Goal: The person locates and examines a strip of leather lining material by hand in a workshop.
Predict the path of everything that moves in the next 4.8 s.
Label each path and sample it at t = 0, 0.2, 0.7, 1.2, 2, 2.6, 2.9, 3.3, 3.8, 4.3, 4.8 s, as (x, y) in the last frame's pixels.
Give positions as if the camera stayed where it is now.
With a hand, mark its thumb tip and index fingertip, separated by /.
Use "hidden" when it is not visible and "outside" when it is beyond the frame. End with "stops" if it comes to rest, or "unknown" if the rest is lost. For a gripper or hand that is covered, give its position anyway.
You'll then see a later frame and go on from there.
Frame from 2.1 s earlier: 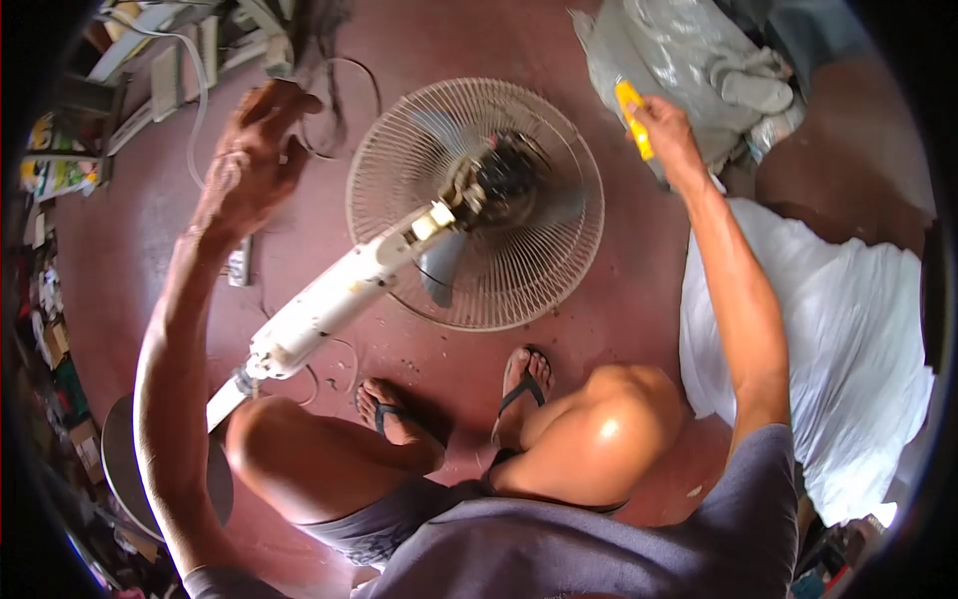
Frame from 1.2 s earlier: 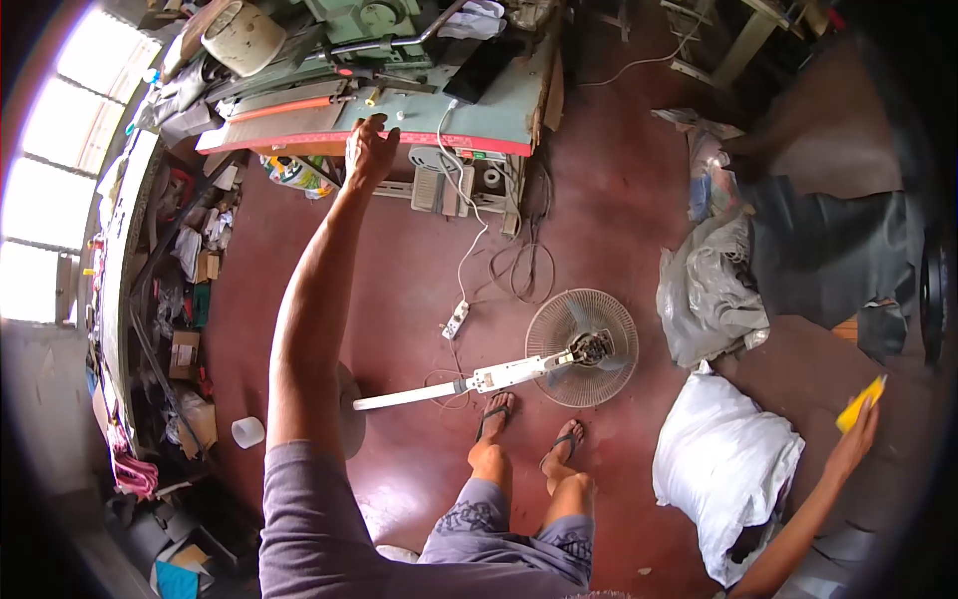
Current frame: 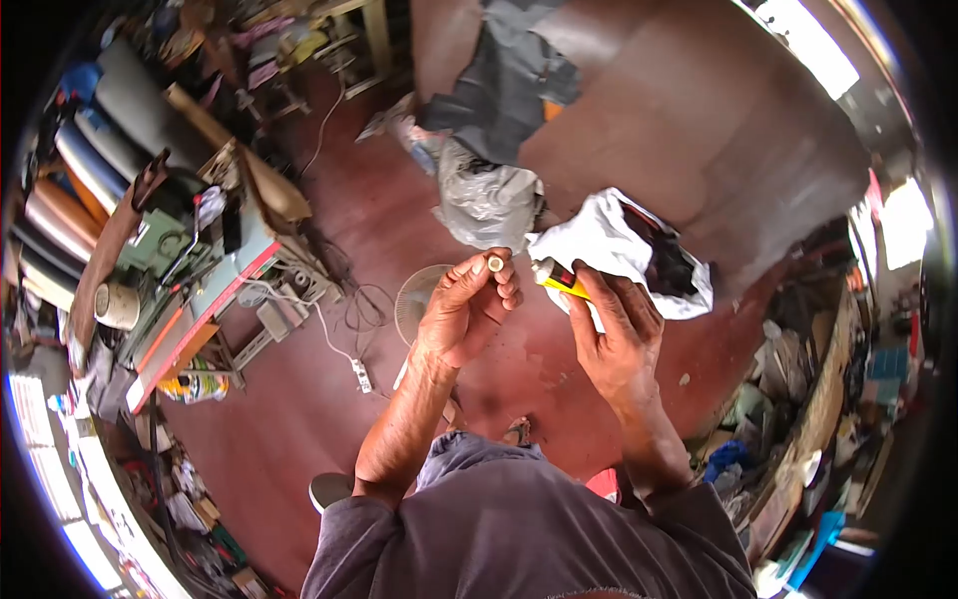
yellow glue tube: (563, 280) (679, 342) (788, 416) (814, 397) (836, 395) (862, 337) (871, 309) (869, 299) (858, 330) hidden hidden
small white tube cap: (495, 264) (646, 326) (785, 404) (819, 385) (846, 379) (864, 328) (871, 300) (871, 292) hidden hidden hidden
left hand: (480, 265)/(500, 259) (631, 322)/(645, 310) (779, 402)/(784, 393) (817, 385)/(819, 382) (846, 379)/(846, 381) (864, 327)/(864, 328) (872, 299)/(871, 300) (871, 292)/(869, 293) (852, 269)/(848, 264) (822, 248)/(817, 242) (818, 248)/(818, 246)
right hand: (567, 296)/(580, 262) (678, 356)/(703, 331) (780, 427)/(804, 414) (808, 409)/(819, 397) (840, 395)/(835, 385) (864, 341)/(859, 338) (873, 312)/(870, 311) (868, 304)/(870, 303) (856, 334)/(857, 335) (862, 345)/(865, 349) (827, 386)/(825, 385)

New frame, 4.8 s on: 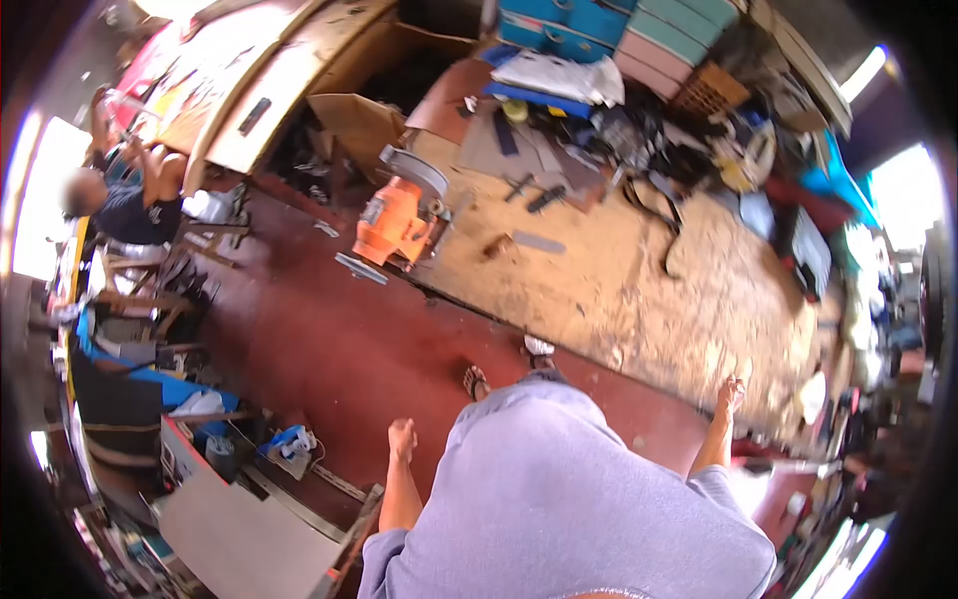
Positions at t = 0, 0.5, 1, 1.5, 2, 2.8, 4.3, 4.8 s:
left hand: (413, 421)/(412, 426) (428, 392)/(425, 390) (478, 438)/(474, 435) (568, 435)/(560, 428) (701, 440)/(697, 430) (768, 486)/(767, 481) (837, 426)/(831, 431) (837, 450)/(831, 452)
right hand: (728, 384)/(726, 390) (620, 531)/(617, 532) (664, 522)/(657, 528) (596, 571)/(595, 571) (607, 561)/(601, 565) (652, 565)/(648, 566) (843, 463)/(836, 459) (836, 434)/(834, 434)

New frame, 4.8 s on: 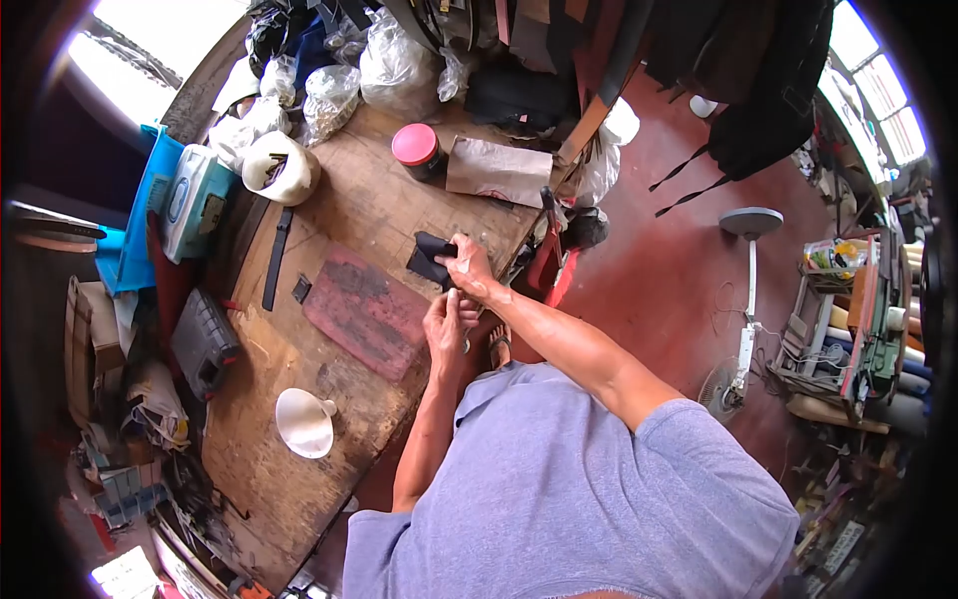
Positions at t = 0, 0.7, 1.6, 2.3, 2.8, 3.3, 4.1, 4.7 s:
black piece of lining material: (433, 258) (440, 242) (462, 223) (418, 220) (500, 259) hidden hidden hidden
left hand: (453, 291)/(463, 294) (423, 249)/(442, 265) (430, 235)/(449, 230) (416, 222)/(389, 220) (588, 337)/(584, 324) (661, 335)/(658, 335) (765, 329)/(761, 325) (737, 381)/(737, 383)
right hand: (438, 256)/(446, 249) (439, 271)/(442, 272) (447, 249)/(447, 239) (633, 406)/(632, 406) (620, 476)/(617, 475) (669, 474)/(666, 473) (738, 452)/(733, 452) (736, 394)/(735, 393)

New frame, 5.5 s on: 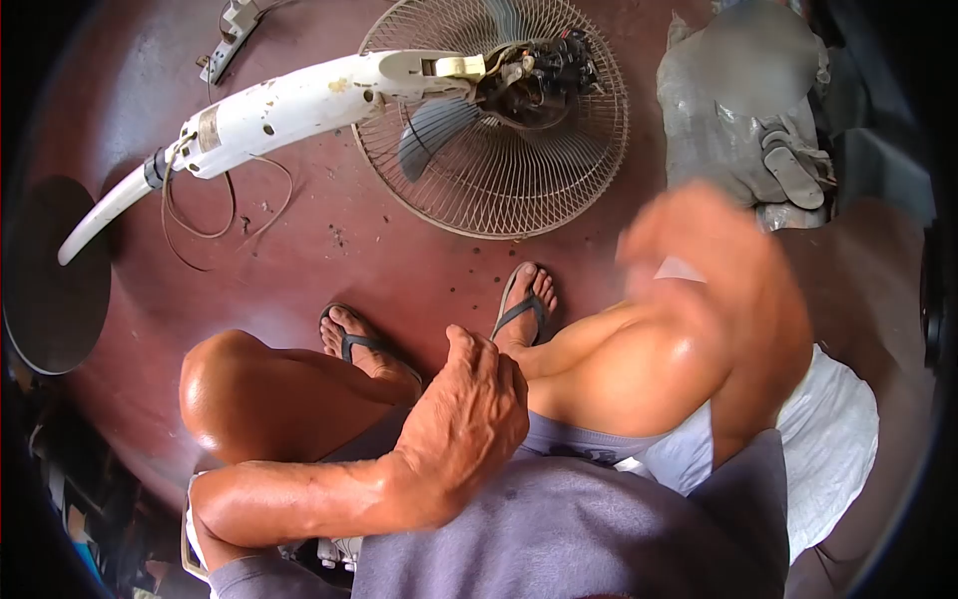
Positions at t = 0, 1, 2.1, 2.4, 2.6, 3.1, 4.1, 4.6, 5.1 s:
left hand: (488, 400)/(488, 363) (429, 466)/(451, 419) (249, 395)/(275, 369) (236, 378)/(265, 351) (230, 368)/(259, 343) (231, 358)/(262, 324) (457, 411)/(458, 359) (477, 391)/(476, 345) (480, 394)/(478, 346)
right hand: (644, 292)/(647, 268) (574, 61)/(576, 49) (558, 62)/(558, 48) (558, 59)/(555, 46) (559, 59)/(553, 46) (559, 59)/(551, 45) (617, 126)/(629, 107) (614, 226)/(620, 212) (604, 223)/(608, 212)

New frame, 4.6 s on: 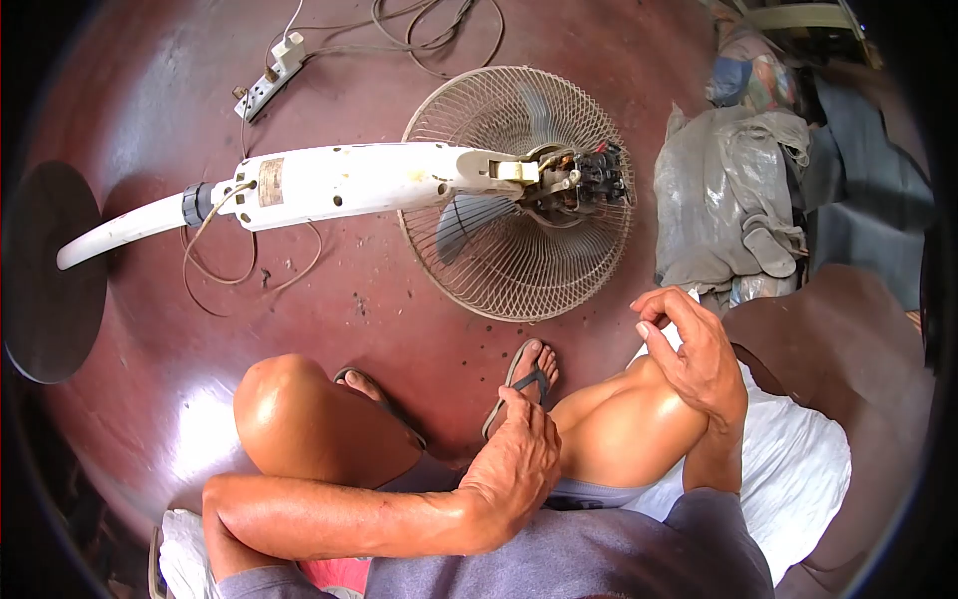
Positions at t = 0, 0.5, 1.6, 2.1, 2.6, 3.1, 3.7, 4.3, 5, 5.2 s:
left hand: (530, 457)/(527, 419) (533, 458)/(528, 420) (527, 444)/(538, 415) (535, 446)/(550, 412) (544, 435)/(560, 406) (546, 437)/(563, 406) (543, 439)/(559, 407) (533, 455)/(548, 427) (534, 561)/(541, 535) outside
right hand: (646, 329)/(651, 318) (638, 326)/(641, 317) (645, 344)/(654, 338) (676, 363)/(683, 359) (690, 371)/(695, 370) (692, 376)/(694, 370) (692, 378)/(693, 371) (660, 357)/(656, 348) (641, 507)/(639, 498) (740, 545)/(736, 539)

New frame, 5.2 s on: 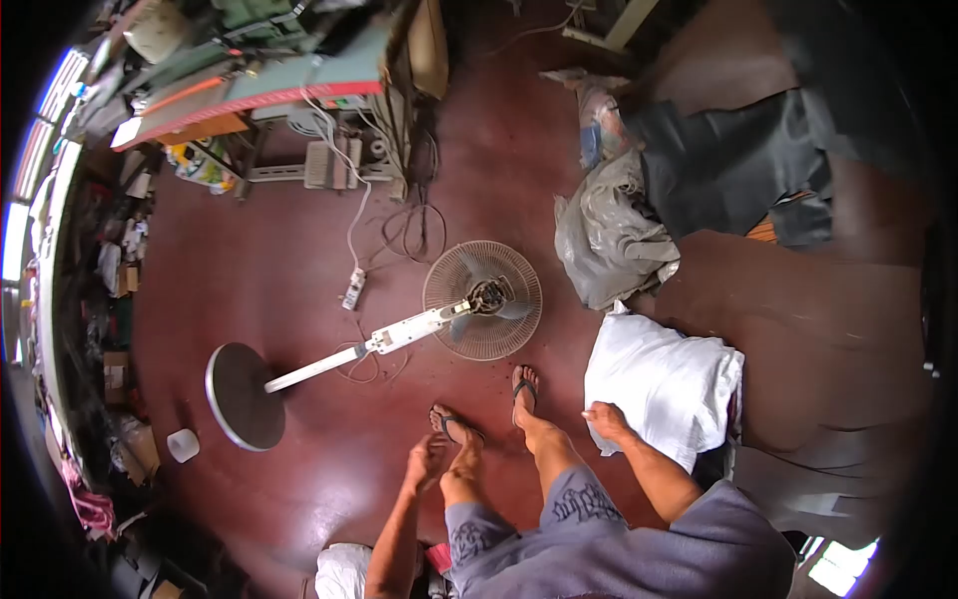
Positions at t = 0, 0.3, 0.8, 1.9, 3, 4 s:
left hand: (444, 447)/(443, 436) (355, 514)/(355, 508) (432, 563)/(433, 558) (439, 559)/(441, 553) outside (271, 584)/(276, 582)
right hand: (582, 414)/(591, 415) (633, 439)/(643, 437) (632, 427)/(636, 421) (626, 419)/(633, 421) (308, 536)/(325, 537) (155, 502)/(158, 502)

